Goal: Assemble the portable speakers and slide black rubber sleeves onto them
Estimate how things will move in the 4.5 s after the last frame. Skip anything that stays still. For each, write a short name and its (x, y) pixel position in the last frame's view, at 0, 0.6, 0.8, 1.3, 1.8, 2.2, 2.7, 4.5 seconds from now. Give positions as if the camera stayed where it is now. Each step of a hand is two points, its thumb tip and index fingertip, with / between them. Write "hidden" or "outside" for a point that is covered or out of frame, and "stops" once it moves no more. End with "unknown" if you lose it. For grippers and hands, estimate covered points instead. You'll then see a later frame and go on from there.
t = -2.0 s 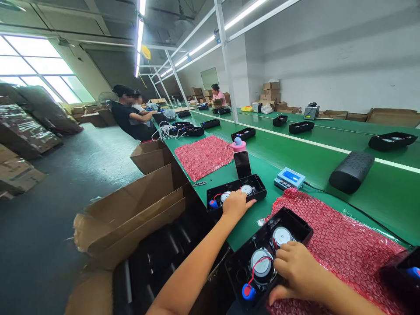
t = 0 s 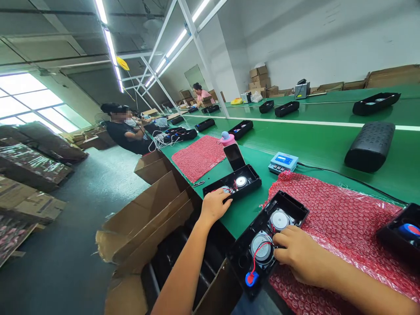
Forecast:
black speaker base with drivers and battery: (269, 240) (268, 240) (268, 240) (269, 239) (268, 239) (268, 239) (268, 238) (254, 204)
black speaker base with drivers and battery: (402, 236) (402, 236) (402, 236) (402, 236) (402, 236) (402, 236) (402, 236) outside
left hand: (230, 199)/(230, 197) (230, 199)/(231, 197) (230, 199)/(230, 198) (230, 199)/(230, 199) (230, 199)/(230, 198) (230, 199)/(230, 198) (228, 191)/(225, 196) unknown
right hand: (285, 259)/(282, 263) (288, 261)/(281, 262) (287, 259)/(281, 262) (285, 260)/(280, 261) (285, 259)/(280, 260) (285, 260)/(280, 262) (274, 252)/(277, 257) outside

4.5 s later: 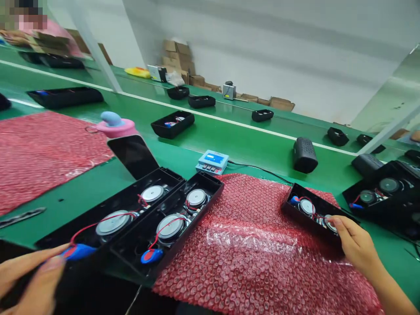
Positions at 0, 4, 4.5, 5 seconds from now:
black speaker base with drivers and battery: (320, 216) (333, 239) stops

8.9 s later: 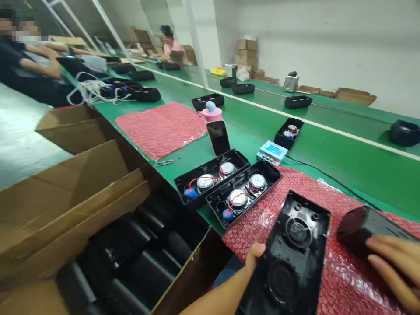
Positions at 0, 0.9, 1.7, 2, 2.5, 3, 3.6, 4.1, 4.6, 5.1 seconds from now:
black speaker base with drivers and battery: (244, 193) (243, 195) (242, 215) (240, 216) (239, 218) (239, 219) (240, 218) (239, 218) (237, 216) (248, 206)
black patterned speaker cover: hidden (274, 169) (237, 201) (235, 200) (235, 200) (236, 201) (237, 201) (236, 200) (235, 199) (245, 191)

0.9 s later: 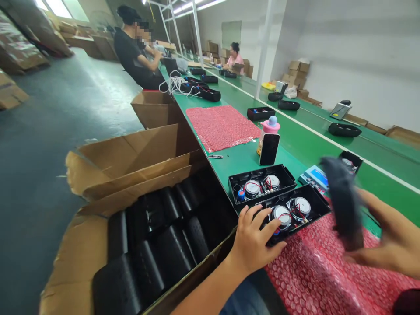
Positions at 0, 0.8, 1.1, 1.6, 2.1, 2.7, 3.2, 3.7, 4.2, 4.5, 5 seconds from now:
black speaker base with drivers and battery: (292, 214) (288, 235) (286, 235) (287, 238) (287, 239) (288, 240) (288, 240) (286, 239) (290, 230) (277, 228) (293, 224)
black patterned speaker cover: (345, 203) (292, 221) (292, 221) (294, 222) (293, 224) (294, 225) (292, 226) (289, 227) (284, 218) (266, 215) (274, 201)
left hand: (284, 241)/(280, 222) (283, 263)/(252, 211) (282, 259)/(251, 209) (283, 260)/(249, 209) (283, 260)/(248, 208) (282, 258)/(253, 208) (281, 257)/(253, 209) (276, 248)/(253, 208) (275, 235)/(273, 218) (277, 233)/(275, 217) (315, 249)/(324, 235)
right hand: (334, 237)/(328, 185) (310, 219)/(278, 193) (309, 215)/(277, 193) (309, 215)/(278, 193) (307, 217)/(277, 193) (306, 219)/(278, 194) (305, 219)/(278, 194) (306, 218)/(276, 193) (323, 160)/(313, 144) (292, 178)/(291, 165) outside

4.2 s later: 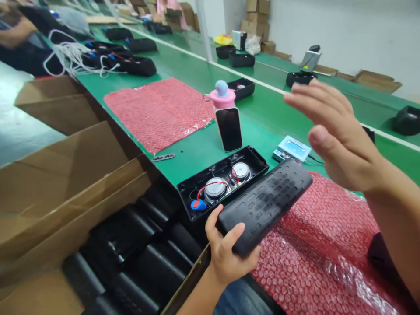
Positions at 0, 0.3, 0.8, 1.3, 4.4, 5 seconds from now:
black speaker base with drivers and battery: (270, 223) (259, 226) (285, 229) (321, 201) stops
black speaker base with drivers and battery: (387, 261) (387, 261) outside (405, 286) hidden hidden
black patterned speaker cover: (266, 203) (248, 205) (251, 192) (249, 187) stops
black patterned speaker cover: (387, 249) (387, 249) outside outside hidden hidden
black speaker base with drivers and battery: (367, 135) (367, 135) (367, 135) (367, 135) (403, 175) hidden
left hand: (252, 240)/(243, 229) (254, 239)/(245, 227) (297, 253)/(304, 244) outside unknown
right hand: (290, 143)/(273, 118) (260, 167)/(259, 147) outside outside (376, 160)/(387, 169) unknown

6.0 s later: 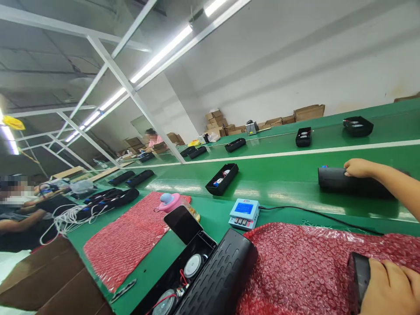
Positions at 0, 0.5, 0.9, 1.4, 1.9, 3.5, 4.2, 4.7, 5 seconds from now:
black speaker base with drivers and battery: (235, 283) (235, 283) (235, 283) (235, 283) hidden outside outside outside outside
black speaker base with drivers and battery: hidden outside hidden (314, 159) (305, 169) (255, 258) stops
black patterned speaker cover: (220, 274) (220, 274) (220, 274) (220, 274) hidden outside outside outside outside
black patterned speaker cover: hidden outside hidden (318, 149) (308, 159) (244, 247) stops
black speaker base with drivers and battery: hidden (395, 179) outside hidden outside hidden hidden (401, 308) (401, 308)

